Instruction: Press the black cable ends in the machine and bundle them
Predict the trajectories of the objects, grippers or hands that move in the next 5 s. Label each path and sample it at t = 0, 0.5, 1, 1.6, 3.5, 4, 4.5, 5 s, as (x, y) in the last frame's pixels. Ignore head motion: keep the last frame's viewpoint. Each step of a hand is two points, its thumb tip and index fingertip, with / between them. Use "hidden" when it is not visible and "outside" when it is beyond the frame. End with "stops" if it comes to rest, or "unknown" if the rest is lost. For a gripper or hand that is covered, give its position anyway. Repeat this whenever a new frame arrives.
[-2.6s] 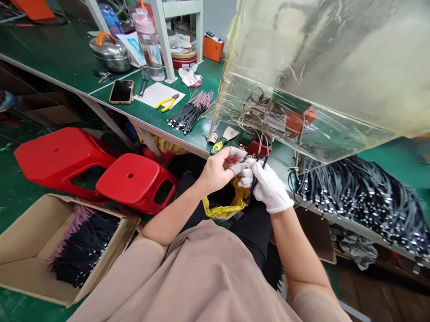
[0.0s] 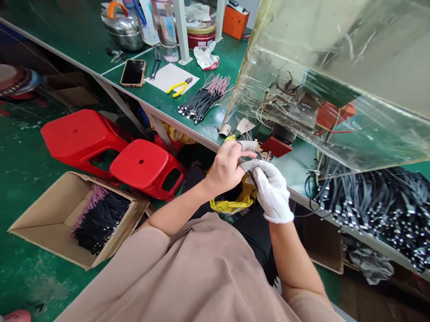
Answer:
pair of black cables: (251, 170) (252, 173) (252, 175) (250, 177) hidden hidden hidden (182, 159)
pair of black cables: hidden hidden hidden hidden hidden hidden (415, 192) (263, 175)
left hand: (240, 162)/(248, 158) (245, 154)/(241, 145) (245, 148)/(239, 142) (267, 165)/(247, 150) unknown
right hand: (255, 168)/(251, 163) (256, 169)/(253, 163) (255, 171)/(251, 166) (255, 174)/(255, 172) (342, 170)/(344, 172) (351, 168)/(350, 171) outside (254, 188)/(247, 184)

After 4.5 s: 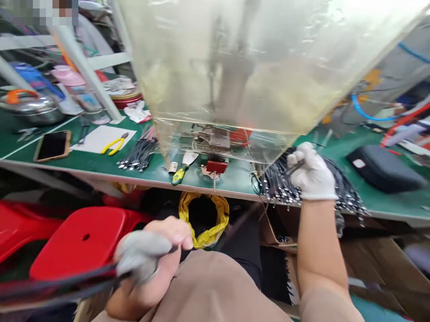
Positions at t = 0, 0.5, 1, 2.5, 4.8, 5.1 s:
pair of black cables: hidden (107, 227) (107, 223) (115, 215) (204, 174) (203, 178)
pair of black cables: (293, 168) (215, 195) (215, 190) (214, 183) (212, 173) (211, 176)
right hand: (305, 146)/(308, 147) (211, 210)/(207, 209) (211, 190)/(209, 188) (207, 165)/(207, 164) (295, 172)/(298, 159) (289, 168)/(293, 166)

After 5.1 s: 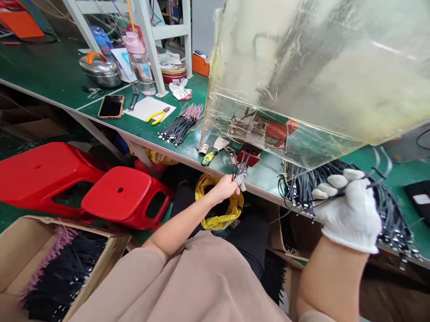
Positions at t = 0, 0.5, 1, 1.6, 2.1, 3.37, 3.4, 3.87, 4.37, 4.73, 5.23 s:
pair of black cables: (233, 165) (233, 165) (135, 201) (173, 179) (172, 179) (211, 201) (211, 201) (211, 206) (213, 205) (213, 206) (221, 206)
pair of black cables: (243, 165) (244, 164) (201, 189) (198, 179) (197, 179) (222, 200) (222, 200) (222, 205) (218, 210) (221, 210) (228, 210)
pair of black cables: (356, 188) (348, 185) (290, 177) (245, 171) (243, 171) (242, 165) stops
left hand: (245, 176)/(242, 190) (248, 177)/(242, 192) (199, 213)/(197, 235) (200, 187)/(202, 204) (199, 189)/(202, 208) (217, 222)/(211, 234) (217, 222)/(212, 235) (218, 225)/(213, 239) (213, 227)/(209, 237) (218, 227)/(210, 240) (224, 228)/(217, 239)
right hand: (350, 176)/(351, 176) (328, 192)/(329, 185) unknown

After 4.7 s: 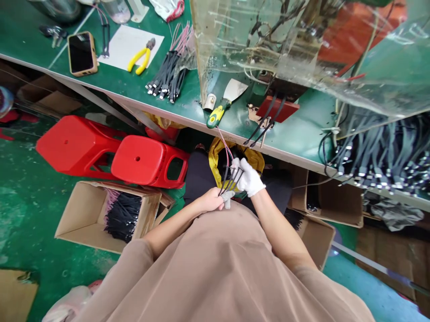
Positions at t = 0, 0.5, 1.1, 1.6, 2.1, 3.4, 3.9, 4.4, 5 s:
pair of black cables: (226, 174) (235, 175) (182, 147) (258, 121) (229, 162) (138, 38) (176, 61) hidden hidden
pair of black cables: (235, 179) (243, 179) (203, 141) (270, 120) (243, 162) outside (179, 61) hidden hidden
pair of black cables: (264, 123) (264, 123) (264, 123) (264, 123) (260, 152) hidden hidden (218, 180) (272, 160)
left hand: (232, 195)/(224, 208) (238, 197)/(231, 208) (224, 164)/(225, 157) (281, 140)/(270, 140) (256, 184)/(245, 203) (165, 81)/(166, 61) (183, 77)/(180, 70) (244, 143)/(238, 127) (220, 124)/(225, 112)

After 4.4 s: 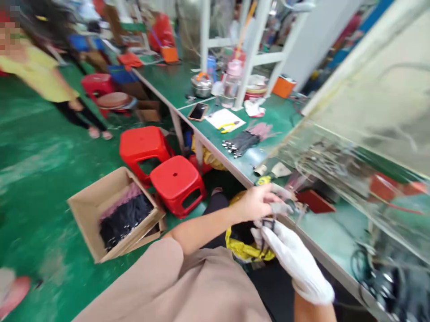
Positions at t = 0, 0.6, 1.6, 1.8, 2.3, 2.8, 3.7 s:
pair of black cables: (267, 233) (316, 242) (305, 211) (303, 211) (305, 205) (306, 209) (281, 238)
left hand: (293, 215)/(287, 199) (265, 187)/(272, 181) (264, 208)/(267, 207) (264, 209)/(269, 206) (286, 219)/(292, 221) (288, 225)/(290, 226) (252, 144)/(254, 149)

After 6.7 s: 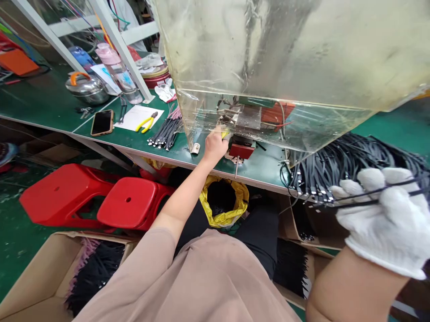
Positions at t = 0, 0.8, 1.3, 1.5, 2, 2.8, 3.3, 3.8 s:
pair of black cables: (380, 194) (319, 145) (241, 172) (238, 171) (239, 169) (237, 161) stops
scraper with yellow-green handle: hidden (207, 160) (192, 159) (188, 160) (188, 161) (196, 161) (200, 154) (208, 149)
right hand: (377, 192)/(393, 179) (270, 189)/(266, 181) (235, 175)/(233, 172) (235, 152)/(233, 153) (234, 149)/(233, 148) (253, 157)/(262, 148) (243, 197)/(237, 192) (255, 160)/(257, 162)

